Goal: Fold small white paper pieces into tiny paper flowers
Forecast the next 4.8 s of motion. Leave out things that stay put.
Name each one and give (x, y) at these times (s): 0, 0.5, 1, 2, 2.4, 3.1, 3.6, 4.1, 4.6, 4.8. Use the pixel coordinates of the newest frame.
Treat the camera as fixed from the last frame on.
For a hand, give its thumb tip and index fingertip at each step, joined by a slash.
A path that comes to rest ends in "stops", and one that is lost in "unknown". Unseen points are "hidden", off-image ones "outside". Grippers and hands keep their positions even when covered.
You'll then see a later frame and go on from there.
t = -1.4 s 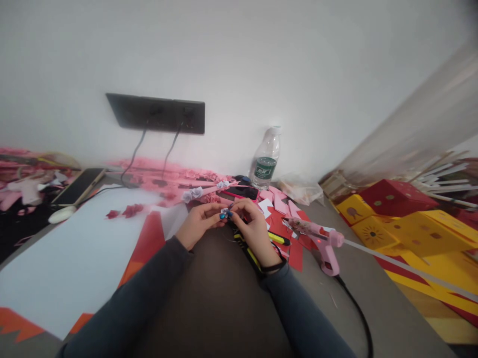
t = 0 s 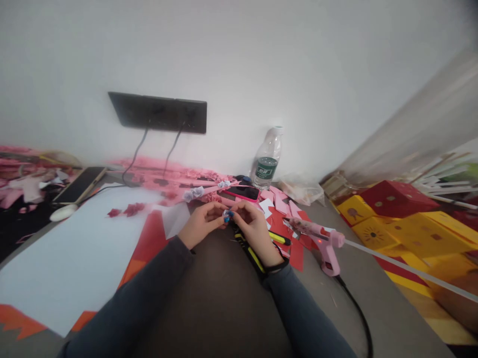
left hand: (232, 218)/(228, 212) (230, 222)/(231, 217) (231, 216)/(228, 210) (231, 219)/(231, 215) (231, 216)/(228, 213) (229, 215)/(227, 211) (232, 219)/(231, 216) (229, 213)/(228, 210) stops
right hand: (229, 211)/(231, 212) (232, 214)/(237, 213) (236, 206)/(235, 208) (234, 213)/(236, 212) (237, 207)/(239, 210) (230, 211)/(232, 214) (233, 213)/(237, 213) (235, 206)/(235, 209) (232, 213)/(231, 215) (232, 214)/(231, 215)

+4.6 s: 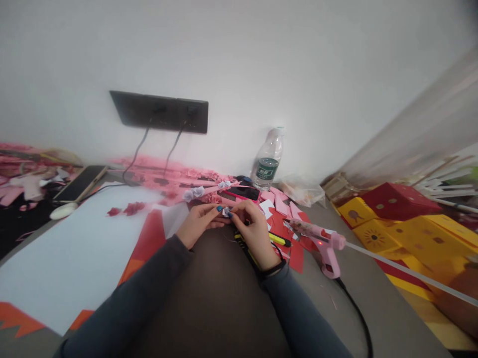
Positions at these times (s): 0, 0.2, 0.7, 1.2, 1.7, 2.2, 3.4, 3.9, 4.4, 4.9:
tiny white paper flower: (226, 212) (226, 212) (222, 213) (225, 213) (223, 211) (222, 210) (208, 201) (208, 214) stops
creased white paper sheet: (174, 218) (174, 218) (174, 218) (174, 218) (174, 218) (174, 218) (174, 218) (174, 218) (176, 221) (178, 237)
left hand: (226, 208)/(227, 209) (228, 211)/(227, 207) (226, 211)/(224, 222) (228, 209)/(226, 213) (226, 211)/(225, 207) (225, 209)/(220, 207) (209, 201)/(210, 198) (200, 200)/(207, 193) (168, 214)/(170, 205) (171, 226)/(174, 220)
right hand: (232, 213)/(231, 215) (233, 215)/(231, 215) (230, 218)/(227, 220) (232, 213)/(230, 215) (230, 214)/(228, 209) (233, 212)/(229, 207) (234, 212)/(231, 199) stops

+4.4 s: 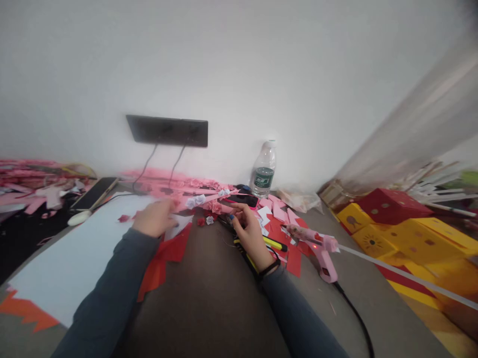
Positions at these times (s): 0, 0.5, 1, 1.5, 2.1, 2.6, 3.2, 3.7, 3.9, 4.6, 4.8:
creased white paper sheet: (179, 225) (182, 239) (183, 218) (217, 220) (217, 221) (217, 222) (222, 230) (221, 228) (224, 234) (218, 246) (222, 252)
left hand: (172, 221)/(174, 212) (175, 232)/(177, 226) (176, 209)/(175, 209) (200, 218)/(201, 215) (207, 221)/(205, 216) (205, 218)/(202, 216) (210, 228)/(208, 225) (211, 227)/(208, 223) (214, 231)/(213, 228) (214, 234)/(212, 232) (219, 243)/(216, 242)
right hand: (232, 217)/(230, 206) (230, 218)/(229, 207) (230, 218)/(229, 208) (226, 221)/(227, 227) (226, 222)/(238, 229) (237, 214)/(239, 226) (235, 218)/(234, 226) (233, 220)/(231, 216) (226, 224)/(225, 217) (234, 211)/(234, 207) (232, 213)/(232, 208)

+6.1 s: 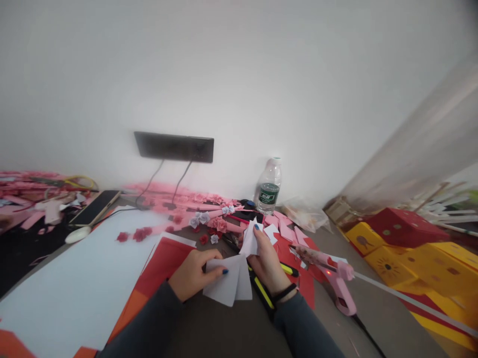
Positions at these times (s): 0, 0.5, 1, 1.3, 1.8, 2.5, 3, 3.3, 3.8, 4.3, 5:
creased white paper sheet: (230, 280) (231, 281) (227, 275) (193, 268) (182, 256) (173, 253) stops
small white paper square: (251, 239) (254, 231) (248, 233) (247, 238) (232, 246) (245, 243) (231, 251) (225, 245) (224, 247) (223, 247) (227, 256)
left hand: (226, 267)/(221, 270) (225, 265)/(224, 272) (222, 264)/(226, 265) (191, 262)/(199, 246) (188, 244)/(189, 228) (234, 243)/(224, 258) (229, 238)/(226, 242) (220, 227)/(213, 230) (228, 234)/(223, 223) (222, 227)/(219, 227) (235, 241)/(237, 239)
right hand: (252, 224)/(246, 232) (259, 223)/(251, 220) (253, 224)/(247, 223) (247, 228)/(244, 225) (241, 231)/(237, 234) (262, 225)/(254, 226) (238, 234)/(233, 233) (228, 250)/(227, 231) (231, 246)/(231, 249) (224, 255)/(221, 253) (234, 240)/(238, 248)

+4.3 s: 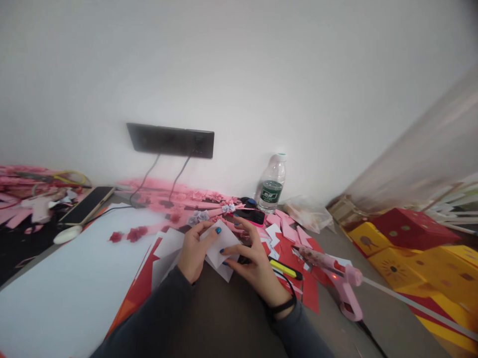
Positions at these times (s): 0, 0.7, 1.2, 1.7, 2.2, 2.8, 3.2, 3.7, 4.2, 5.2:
small white paper square: (223, 250) (227, 259) (228, 260) (228, 259) (229, 260) (231, 260) (231, 255) (235, 254) (234, 249) (229, 250)
left hand: (222, 228)/(219, 228) (236, 243)/(237, 241) (232, 240)/(239, 242) (232, 240)/(238, 243) (235, 244)/(234, 244) (237, 250)/(234, 254) (237, 251)/(234, 258) (238, 246)/(230, 266) (231, 242)/(228, 263) (227, 235)/(225, 250)
right hand: (224, 257)/(220, 255) (235, 242)/(239, 250) (234, 240)/(242, 247) (234, 240)/(242, 246) (235, 239)/(239, 243) (236, 240)/(238, 246) (237, 239)/(240, 246) (242, 236)/(244, 241) (247, 231)/(249, 237) (238, 251)/(239, 251)

